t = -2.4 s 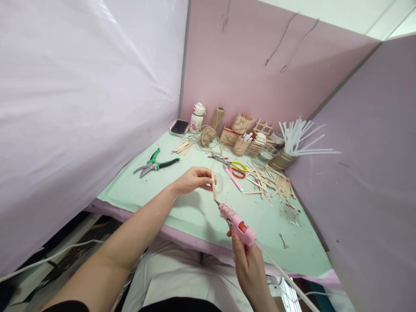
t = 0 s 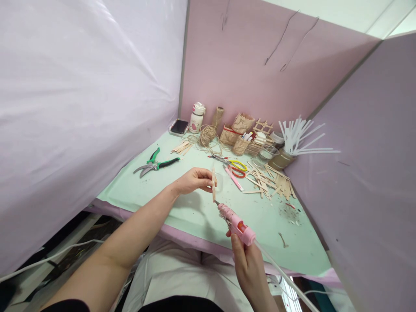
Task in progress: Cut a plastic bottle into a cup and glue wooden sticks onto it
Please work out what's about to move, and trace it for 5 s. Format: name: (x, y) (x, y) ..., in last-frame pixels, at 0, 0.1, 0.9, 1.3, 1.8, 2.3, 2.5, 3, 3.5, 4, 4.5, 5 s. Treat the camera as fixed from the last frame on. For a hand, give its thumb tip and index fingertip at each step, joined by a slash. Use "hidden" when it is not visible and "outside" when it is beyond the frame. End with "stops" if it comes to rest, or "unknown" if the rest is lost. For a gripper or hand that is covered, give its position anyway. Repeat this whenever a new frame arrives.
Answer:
flat wooden craft stick: (214, 185) (214, 185) (214, 186) (214, 184) (215, 191) (216, 193) (216, 193) (217, 196) (216, 194) (216, 197) stops
left hand: (216, 184)/(214, 184) (216, 185)/(214, 184) (216, 185)/(215, 185) (216, 183)/(215, 182) (218, 189)/(217, 189) (218, 193)/(217, 192) (218, 193)/(217, 192) (219, 195)/(217, 193) (218, 193)/(217, 192) (219, 196)/(218, 194) stops
right hand: (232, 233)/(226, 213) (231, 233)/(227, 212) (232, 232)/(226, 214) (232, 234)/(226, 215) (234, 233)/(225, 227) (234, 233)/(229, 222) (235, 233)/(228, 224) (235, 232)/(230, 223) (234, 233)/(228, 220) (236, 233)/(229, 226) stops

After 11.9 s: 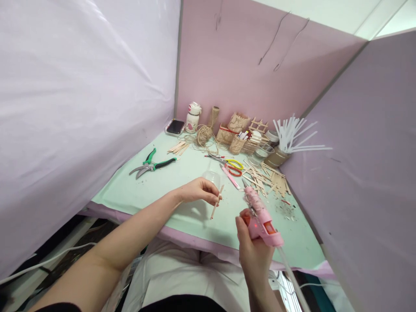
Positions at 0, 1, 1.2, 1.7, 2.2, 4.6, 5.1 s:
pink hot glue gun: hidden (250, 201) (247, 199) (246, 198) (249, 214) (244, 214) (245, 213)
flat wooden craft stick: (217, 202) (221, 198) (221, 198) (222, 200) (216, 192) (216, 198) (216, 199)
left hand: (219, 202)/(219, 199) (224, 199)/(224, 196) (224, 199)/(223, 196) (224, 200)/(224, 197) (217, 187)/(217, 186) (219, 197)/(220, 196) (219, 197)/(221, 197)

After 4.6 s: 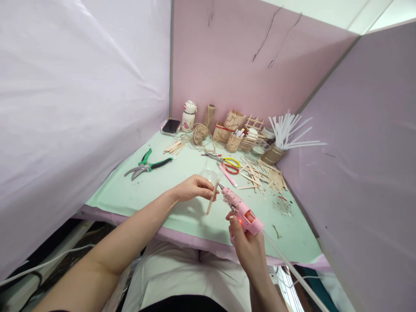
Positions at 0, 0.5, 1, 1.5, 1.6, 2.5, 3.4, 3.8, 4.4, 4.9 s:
flat wooden craft stick: (213, 197) (212, 197) (209, 199) (204, 204) (204, 204) (204, 202) (207, 193) (209, 185) (210, 188) (209, 188)
left hand: (215, 196)/(217, 195) (215, 196)/(217, 195) (211, 194)/(214, 194) (208, 196)/(212, 198) (208, 196)/(212, 199) (208, 195)/(211, 197) (210, 190)/(211, 191) (209, 183)/(211, 184) stops

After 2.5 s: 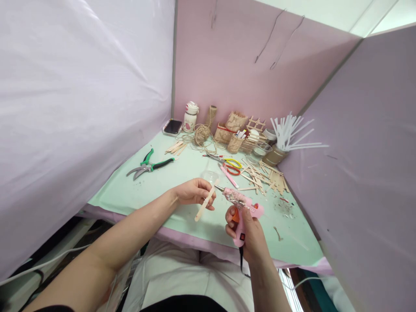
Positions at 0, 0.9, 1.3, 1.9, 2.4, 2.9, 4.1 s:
pink hot glue gun: (242, 209) (244, 213) (242, 215) (238, 215) (238, 215) (254, 208) (248, 202)
flat wooden craft stick: (205, 203) (208, 194) (211, 185) (211, 189) (210, 189) (219, 189) (221, 202)
left hand: (210, 195)/(213, 198) (212, 191)/(213, 192) (211, 184)/(212, 185) (212, 185)/(213, 186) (213, 185)/(212, 186) (221, 187)/(219, 186) (229, 202)/(229, 204)
right hand: (243, 204)/(232, 214) (245, 210)/(233, 220) (238, 214)/(228, 221) (235, 215)/(226, 222) (236, 215)/(226, 222) (234, 205)/(237, 205) (234, 200)/(238, 201)

